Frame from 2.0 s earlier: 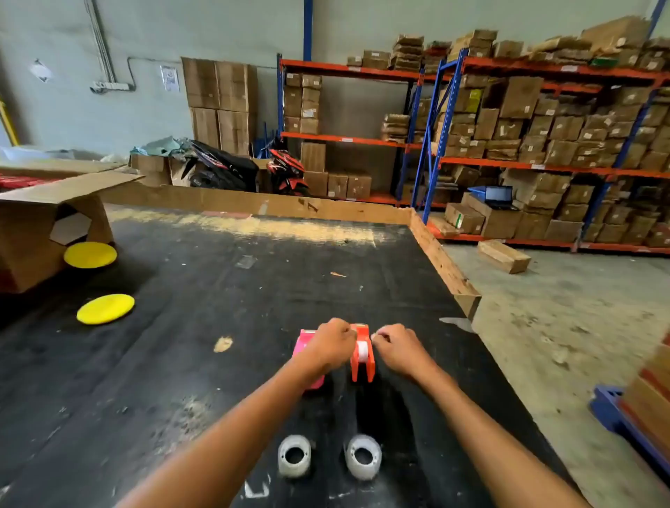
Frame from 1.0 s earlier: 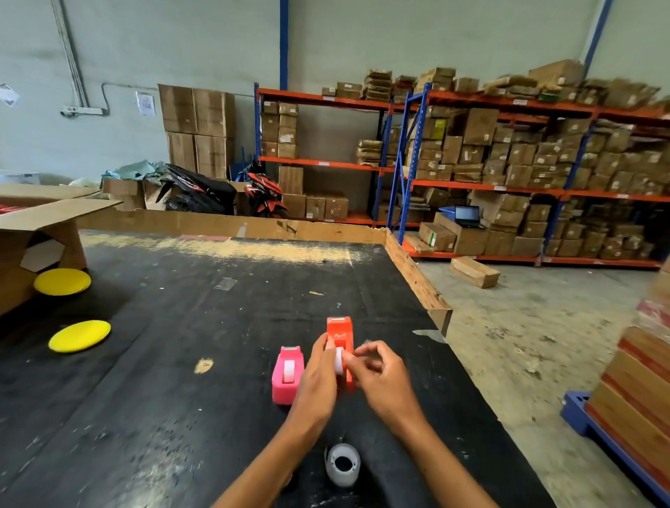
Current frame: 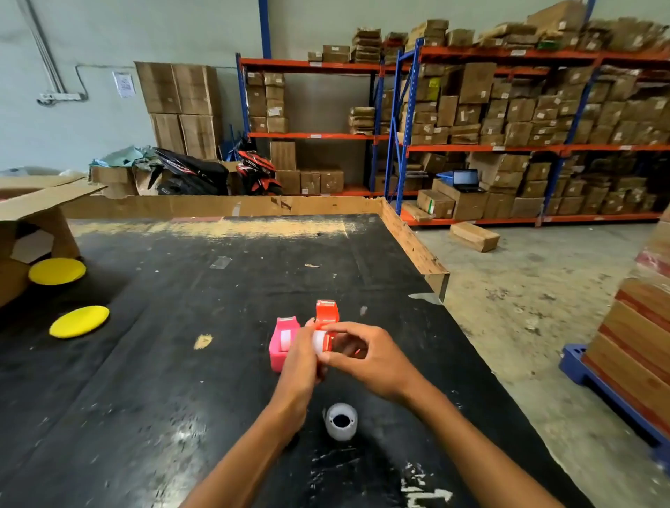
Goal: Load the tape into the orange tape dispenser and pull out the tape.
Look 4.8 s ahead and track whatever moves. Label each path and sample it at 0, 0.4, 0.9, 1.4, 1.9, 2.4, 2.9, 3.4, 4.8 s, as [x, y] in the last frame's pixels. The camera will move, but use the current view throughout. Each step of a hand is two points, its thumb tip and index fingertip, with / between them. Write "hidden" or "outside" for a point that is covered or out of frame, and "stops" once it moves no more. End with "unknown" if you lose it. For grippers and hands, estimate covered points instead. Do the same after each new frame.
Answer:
orange tape dispenser: [326, 327] [327, 331] [297, 343] [307, 359] [316, 362] [303, 366] [294, 364] [302, 353] [311, 337]
orange dispenser side cover: [360, 339] [359, 345] [359, 345] [359, 345] [359, 345] [352, 341] [340, 340] [321, 351] [323, 346]
empty white tape core: [320, 341] [404, 392] hidden hidden hidden [403, 410] stops
clear tape roll: [340, 421] [340, 421] [340, 421] [323, 365] [316, 375] [304, 377] [297, 374] [308, 366] [310, 348]
left hand: [312, 320]/[336, 340] [312, 316]/[332, 337] [288, 336]/[310, 346] [300, 355]/[315, 354] [307, 356]/[327, 362] [302, 366]/[316, 372] [294, 357]/[304, 364] [308, 354]/[318, 352] [308, 332]/[318, 319]
right hand: [319, 357]/[315, 333] [396, 397]/[404, 390] [331, 444]/[332, 396] [324, 382]/[318, 353] [315, 395]/[327, 338] [350, 342]/[348, 345] [333, 345]/[340, 339] [315, 359]/[318, 342] [322, 319]/[319, 294]

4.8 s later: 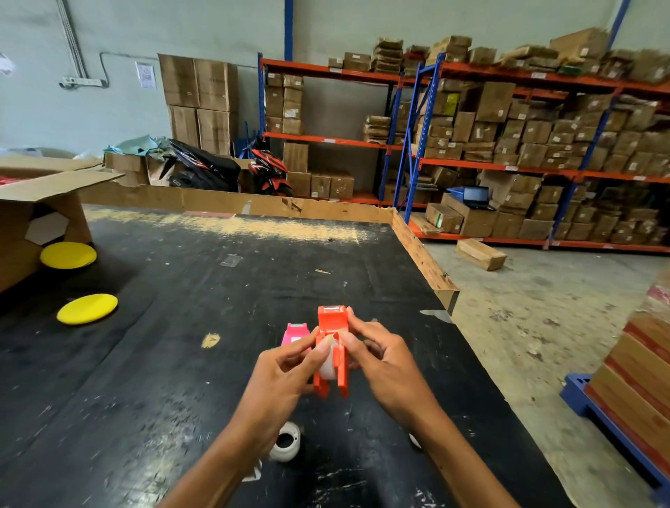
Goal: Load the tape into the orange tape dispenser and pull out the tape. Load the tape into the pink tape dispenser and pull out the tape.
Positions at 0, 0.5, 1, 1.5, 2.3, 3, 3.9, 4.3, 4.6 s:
orange tape dispenser: [331, 350] [327, 350] [320, 364] [325, 374] [328, 374] [359, 351] [357, 338] [356, 338] [355, 344]
orange dispenser side cover: [343, 360] [339, 365] [340, 371] [344, 379] [345, 381] [376, 361] [363, 348] stops
clear tape roll: [329, 361] [326, 367] [328, 377] [332, 387] [331, 388] [368, 356] [359, 345] stops
left hand: [330, 346]/[339, 332] [327, 352]/[331, 328] [322, 336]/[348, 336] [324, 341]/[352, 349] [328, 348]/[353, 361] [351, 328]/[363, 350] [350, 352]/[362, 354] [349, 352]/[361, 352] [335, 345]/[348, 341]
right hand: [343, 332]/[340, 306] [330, 345]/[322, 339] [331, 340]/[327, 340] [343, 312]/[339, 318] [347, 317]/[341, 322] [357, 368]/[358, 359] [359, 355]/[358, 339] [361, 366]/[360, 341] [370, 335]/[365, 321]

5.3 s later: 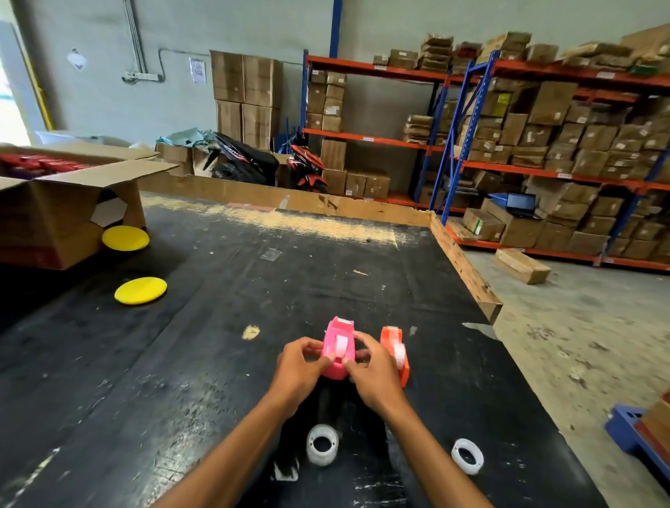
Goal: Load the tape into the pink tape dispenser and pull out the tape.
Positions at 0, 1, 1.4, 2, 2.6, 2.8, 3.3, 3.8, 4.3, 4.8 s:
empty white tape core: [341, 345] [362, 339] [356, 348] [366, 386] [386, 460] [385, 453] [392, 460] stops
clear tape roll: [322, 444] [322, 444] [322, 444] [322, 444] [322, 444] [322, 444] [324, 431] [348, 395] [355, 392] [355, 382]
clear plastic spindle: hidden [361, 339] [353, 348] [358, 386] [330, 385] [320, 394] [290, 398] [330, 396] [347, 392] [352, 383]
left hand: [334, 355]/[332, 352] [328, 349]/[332, 341] [348, 338]/[361, 351] [355, 381]/[367, 382] [326, 381]/[333, 375] [315, 389]/[323, 382] [284, 392]/[291, 383] [324, 390]/[332, 383] [339, 392]/[344, 382] [344, 384]/[349, 378]
right hand: [349, 363]/[338, 339] [356, 350]/[357, 332] [347, 356]/[343, 324] [358, 396]/[362, 351] [393, 451]/[393, 449] [369, 454]/[371, 435] [307, 440]/[319, 418] [339, 419]/[352, 361] [351, 420]/[359, 359] [348, 405]/[361, 348]

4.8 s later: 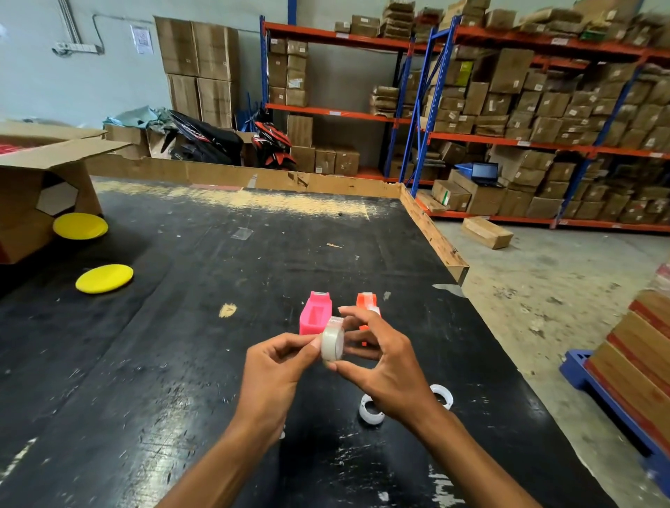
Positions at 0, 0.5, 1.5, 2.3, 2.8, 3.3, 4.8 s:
clear tape roll: [332, 340] [325, 338] [332, 308] [314, 314] [316, 313] stops
clear plastic spindle: [330, 341] [327, 340] [332, 309] hidden hidden hidden hidden
left hand: [322, 343]/[326, 338] [334, 344]/[330, 337] [310, 317]/[313, 309] [315, 325]/[306, 309] stops
right hand: [327, 362]/[336, 308] [325, 359]/[323, 303] [324, 312]/[335, 301] [311, 304]/[323, 312] [312, 314]/[313, 322] [322, 297]/[334, 315] [313, 289]/[314, 290]

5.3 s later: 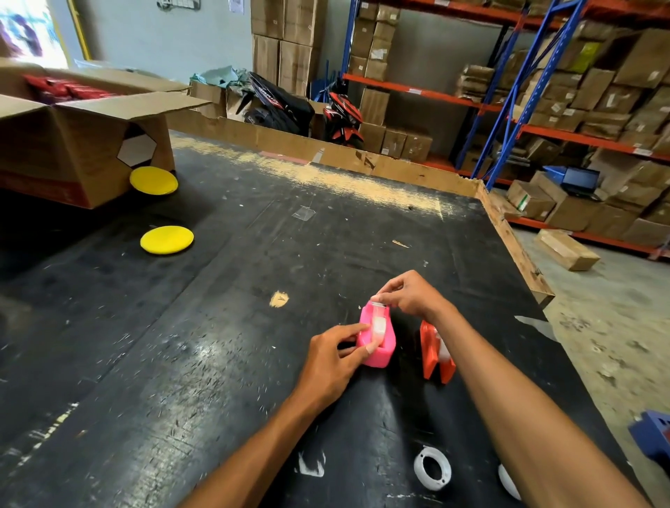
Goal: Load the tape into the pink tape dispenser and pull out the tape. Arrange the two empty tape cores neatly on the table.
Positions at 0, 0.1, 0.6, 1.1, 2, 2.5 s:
empty white tape core: [512, 481] [512, 481] [512, 481] [512, 481] [520, 484] [335, 366]
empty white tape core: [431, 468] [431, 468] [431, 468] [431, 468] [422, 458] [286, 350]
left hand: [376, 341]/[367, 320] [375, 341]/[367, 320] [374, 341]/[367, 321] [376, 344]/[367, 312] [440, 482]/[424, 451] [294, 358]/[294, 345]
right hand: [374, 301]/[376, 301] [375, 300]/[378, 302] [373, 295]/[375, 307] [392, 305]/[396, 298] [492, 478]/[489, 444] [329, 366]/[330, 346]

